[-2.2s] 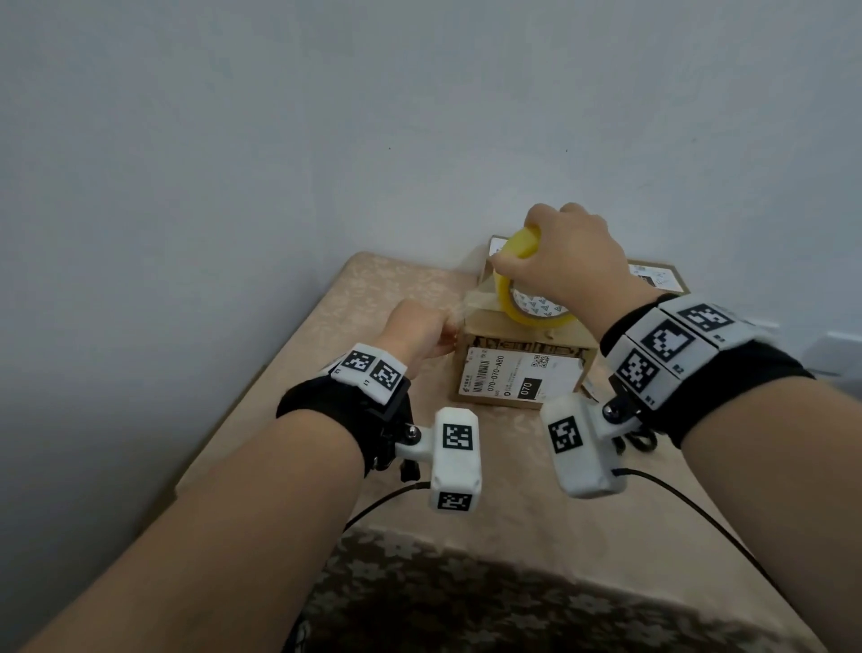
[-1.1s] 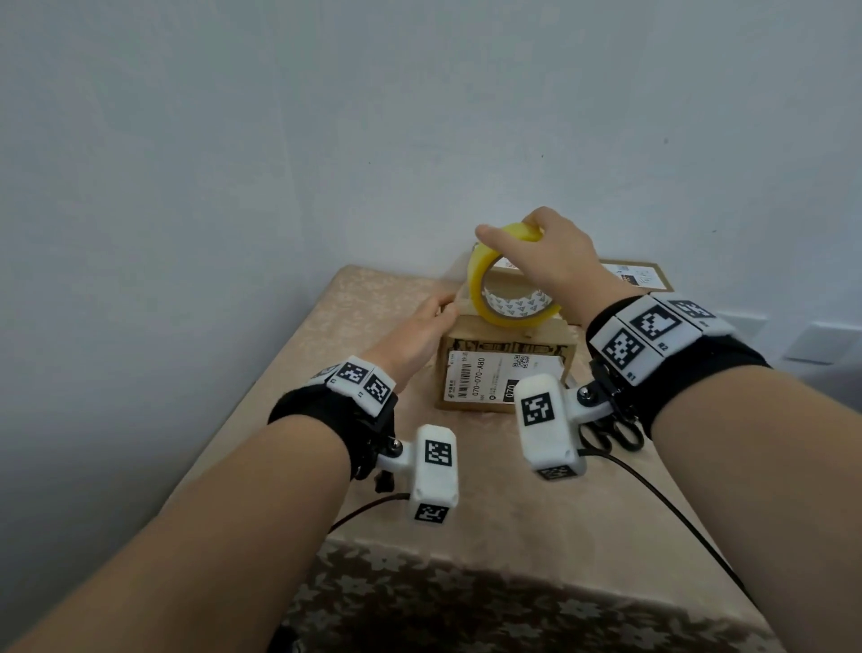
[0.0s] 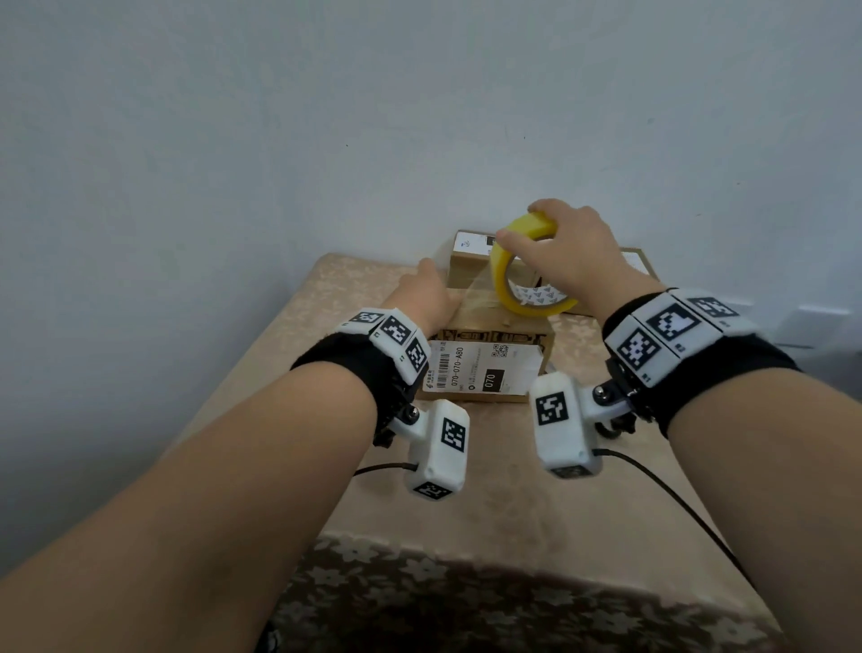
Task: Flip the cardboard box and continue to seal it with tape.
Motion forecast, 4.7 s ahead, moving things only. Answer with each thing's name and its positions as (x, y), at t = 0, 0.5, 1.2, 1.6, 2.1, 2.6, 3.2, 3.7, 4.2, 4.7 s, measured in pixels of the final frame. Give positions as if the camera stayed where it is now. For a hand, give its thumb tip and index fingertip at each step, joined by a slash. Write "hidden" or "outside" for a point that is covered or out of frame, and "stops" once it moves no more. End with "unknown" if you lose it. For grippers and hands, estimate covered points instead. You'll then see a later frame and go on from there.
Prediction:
cardboard box with 070 label: (488, 351) (483, 353) (420, 365) (415, 365) (415, 367) (427, 365) (437, 315) (463, 343) (450, 344) (452, 346)
yellow tape roll: (537, 267) (531, 267) (460, 281) (552, 322) (550, 373) (531, 385) (540, 273) (484, 238) (571, 271) (573, 353)
left hand: (464, 290)/(434, 283) (494, 356)/(459, 298) (450, 376)/(419, 296) (433, 374)/(408, 306) (430, 374)/(413, 295) (467, 365)/(461, 287) (476, 301)/(445, 215) (463, 337)/(433, 263) (441, 343)/(425, 280) (446, 339)/(428, 276)
right hand: (498, 229)/(529, 208) (493, 231)/(528, 207) (427, 214)/(460, 246) (497, 278)/(539, 289) (495, 312)/(546, 345) (483, 325)/(523, 341) (520, 217)/(544, 243) (436, 175)/(501, 206) (502, 228)/(556, 225) (508, 292)/(566, 314)

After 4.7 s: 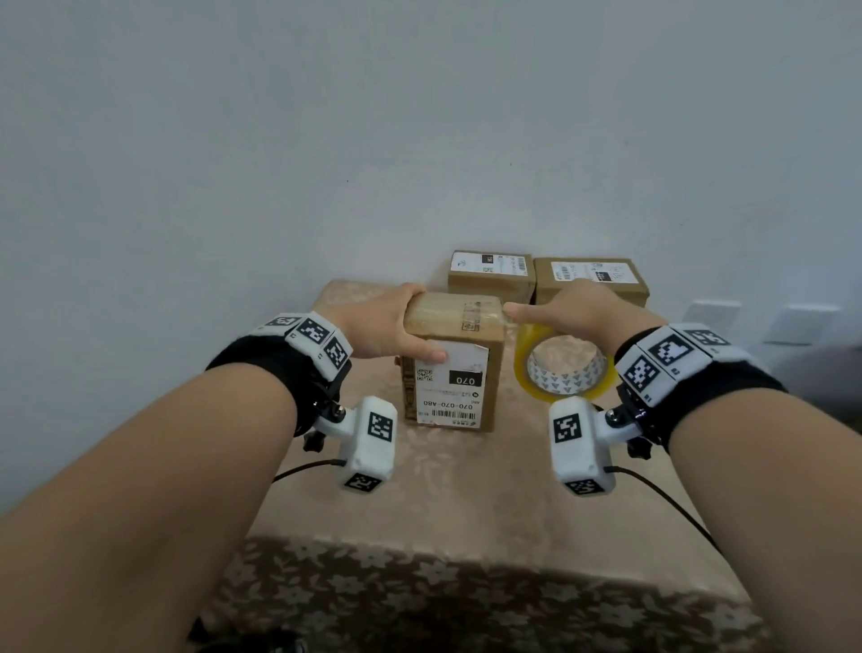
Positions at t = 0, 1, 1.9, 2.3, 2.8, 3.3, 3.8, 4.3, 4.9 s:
cardboard box with 070 label: (453, 361) (468, 357) (451, 381) (451, 383) (453, 381) (461, 381) (467, 387) (448, 366) (413, 374)
yellow tape roll: (564, 362) (527, 269) (518, 313) (528, 324) (521, 315) (572, 359) (563, 384) (527, 286) (450, 271)
left hand: (446, 355)/(428, 298) (475, 333)/(448, 284) (428, 388)/(408, 329) (431, 387)/(407, 326) (471, 394)/(440, 311) (461, 398)/(442, 333) (508, 396)/(483, 310) (482, 346)/(454, 284) (435, 312)/(431, 276)
right hand: (501, 308)/(555, 326) (493, 203)/(514, 223) (458, 274)/(495, 279) (474, 279)/(509, 289) (481, 269)/(509, 276) (502, 318)/(552, 330) (501, 335)/(544, 351) (509, 222)/(548, 253) (414, 206)/(458, 234)

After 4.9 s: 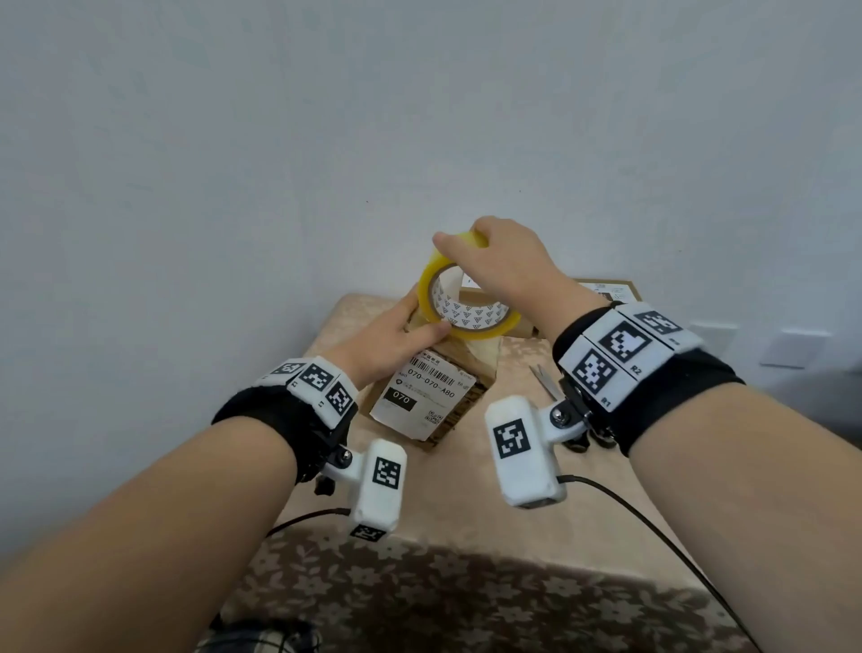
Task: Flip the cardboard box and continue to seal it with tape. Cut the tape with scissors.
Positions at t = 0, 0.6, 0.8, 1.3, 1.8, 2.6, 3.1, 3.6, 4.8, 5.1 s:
cardboard box with 070 label: (431, 380) (424, 360) (439, 352) (451, 344) (509, 344) (509, 345) (505, 346) (488, 341) (494, 344) (482, 342)
yellow tape roll: (469, 287) (507, 383) (493, 392) (462, 416) (444, 402) (450, 392) (442, 383) (423, 400) (411, 403) (405, 406)
black-handled scissors: (560, 404) (560, 404) (562, 405) (564, 408) (566, 410) (552, 333) (474, 325) (473, 318) (500, 406) (486, 402)
left hand: (453, 323)/(449, 291) (453, 377)/(457, 329) (443, 369)/(445, 321) (490, 358)/(421, 338) (470, 372)/(450, 332) (480, 347)/(473, 338) (471, 363)/(465, 329) (454, 374)/(453, 352) (440, 378)/(438, 343) (416, 347)/(422, 353)
right hand: (439, 229)/(477, 255) (510, 346)/(512, 368) (498, 378)/(494, 381) (471, 418)/(470, 419) (570, 427)/(581, 416) (556, 355)/(565, 322) (482, 335)/(481, 313) (484, 337)/(486, 314) (469, 391)/(499, 422) (457, 391)/(485, 417)

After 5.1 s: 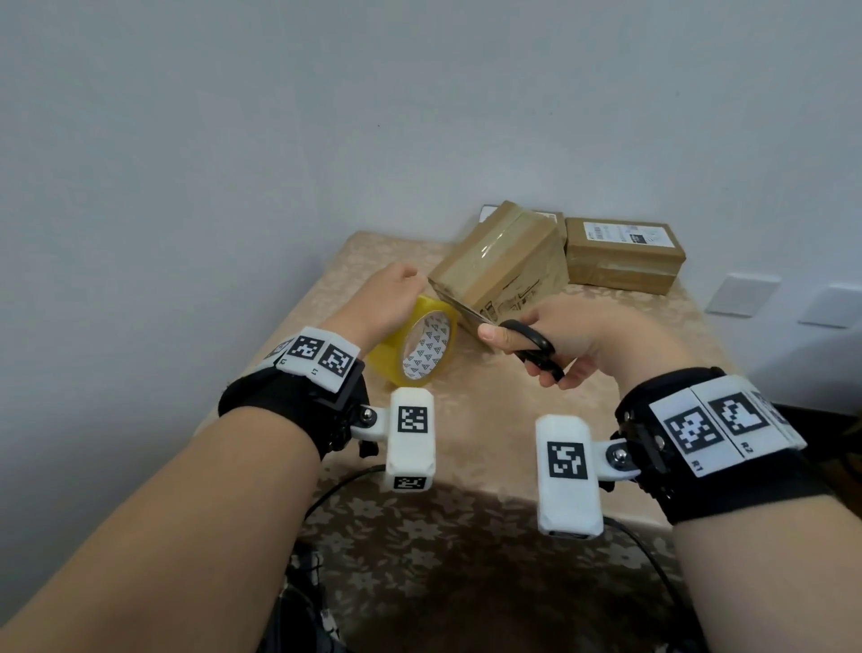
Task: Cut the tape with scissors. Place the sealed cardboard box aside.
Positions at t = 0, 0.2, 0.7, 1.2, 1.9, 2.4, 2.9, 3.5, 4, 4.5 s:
cardboard box with 070 label: (501, 269) (492, 265) (489, 263) (494, 262) (498, 265) (519, 276) stops
yellow tape roll: (414, 342) (409, 342) (416, 341) (417, 341) (422, 344) (417, 351) (438, 345) (435, 356) (440, 353) (447, 340)
black-handled scissors: (502, 331) (497, 331) (488, 327) (503, 330) (497, 328) (523, 352) (519, 377) stops
left hand: (426, 279)/(433, 286) (432, 293)/(432, 307) (429, 294)/(425, 304) (436, 298)/(430, 309) (448, 305)/(438, 312) (447, 303)/(441, 293) (469, 291)/(472, 279) (471, 304)/(457, 317) (474, 306)/(428, 330) (478, 303)/(451, 317)
right hand: (471, 322)/(500, 355) (468, 326)/(492, 349) (461, 326)/(488, 344) (486, 339)/(512, 348) (469, 327)/(496, 346) (501, 371)/(528, 371) (464, 300)/(462, 316) (464, 304)/(466, 310) (475, 309)/(472, 310) (480, 301)/(479, 316)

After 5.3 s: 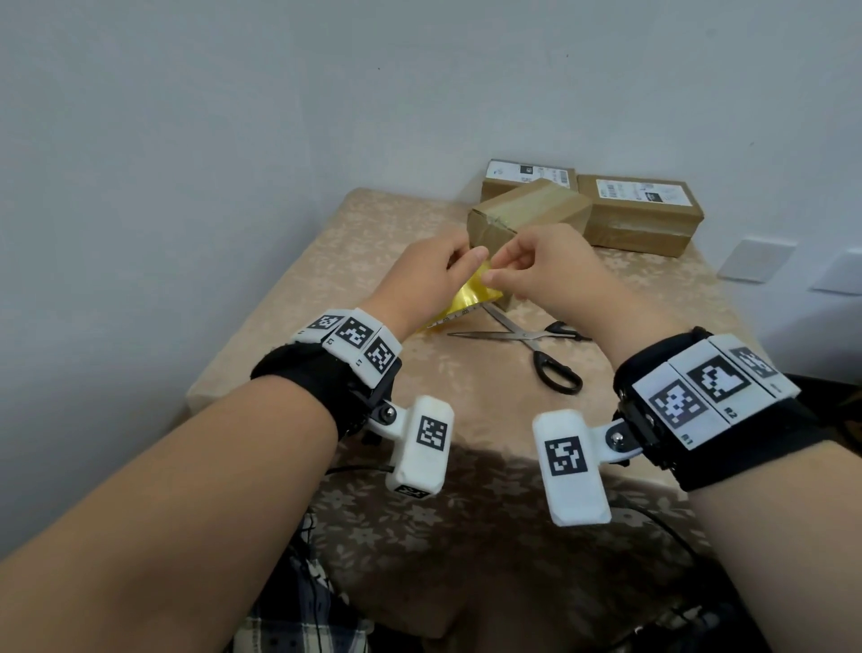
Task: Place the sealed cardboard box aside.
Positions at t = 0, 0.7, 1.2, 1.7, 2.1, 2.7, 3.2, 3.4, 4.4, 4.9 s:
yellow tape roll: (461, 295) (465, 291) (469, 294) (464, 292) (452, 302) (452, 300) (452, 299) (455, 303) (386, 290) (381, 279)
left hand: (483, 250)/(458, 271) (484, 252)/(456, 275) (491, 257)/(462, 278) (489, 253)/(459, 276) (482, 268)/(462, 271) (480, 252)/(464, 262) (478, 260)/(469, 266) (477, 284)/(475, 289) (439, 287)/(409, 274) (545, 256)/(469, 219)
right hand: (480, 272)/(490, 267) (499, 264)/(495, 286) (510, 269)/(500, 278) (501, 273)/(496, 258) (510, 276)/(494, 266) (480, 258)/(487, 267) (495, 259)/(492, 233) (492, 266)/(497, 248) (519, 231)/(516, 231) (575, 243)/(574, 238)

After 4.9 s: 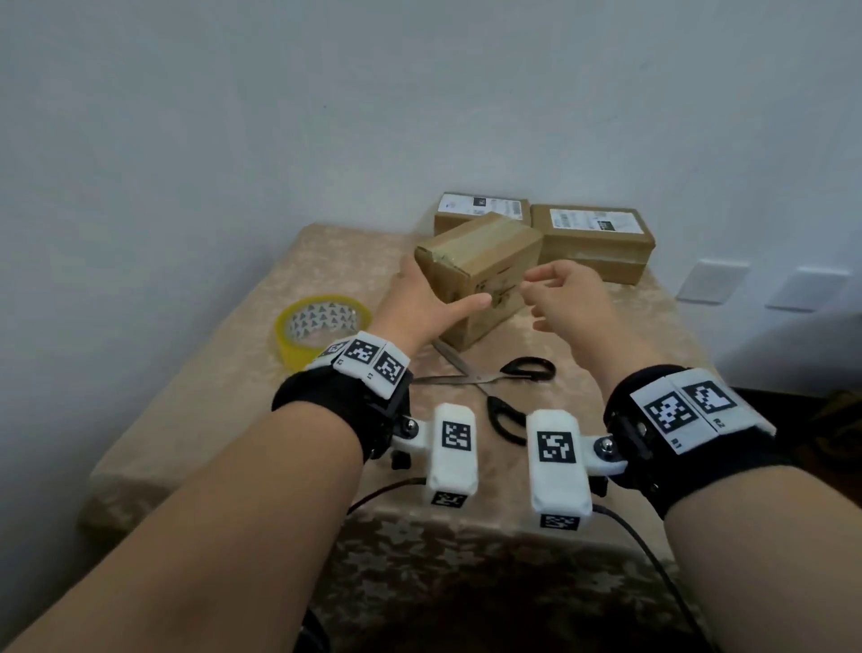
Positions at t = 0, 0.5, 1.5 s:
cardboard box with 070 label: (478, 273) (504, 283) (369, 191)
left hand: (494, 296)/(417, 257) (443, 335)/(444, 234) (356, 223)/(342, 226)
right hand: (523, 281)/(524, 275) (550, 211)/(543, 256) (414, 189)/(456, 176)

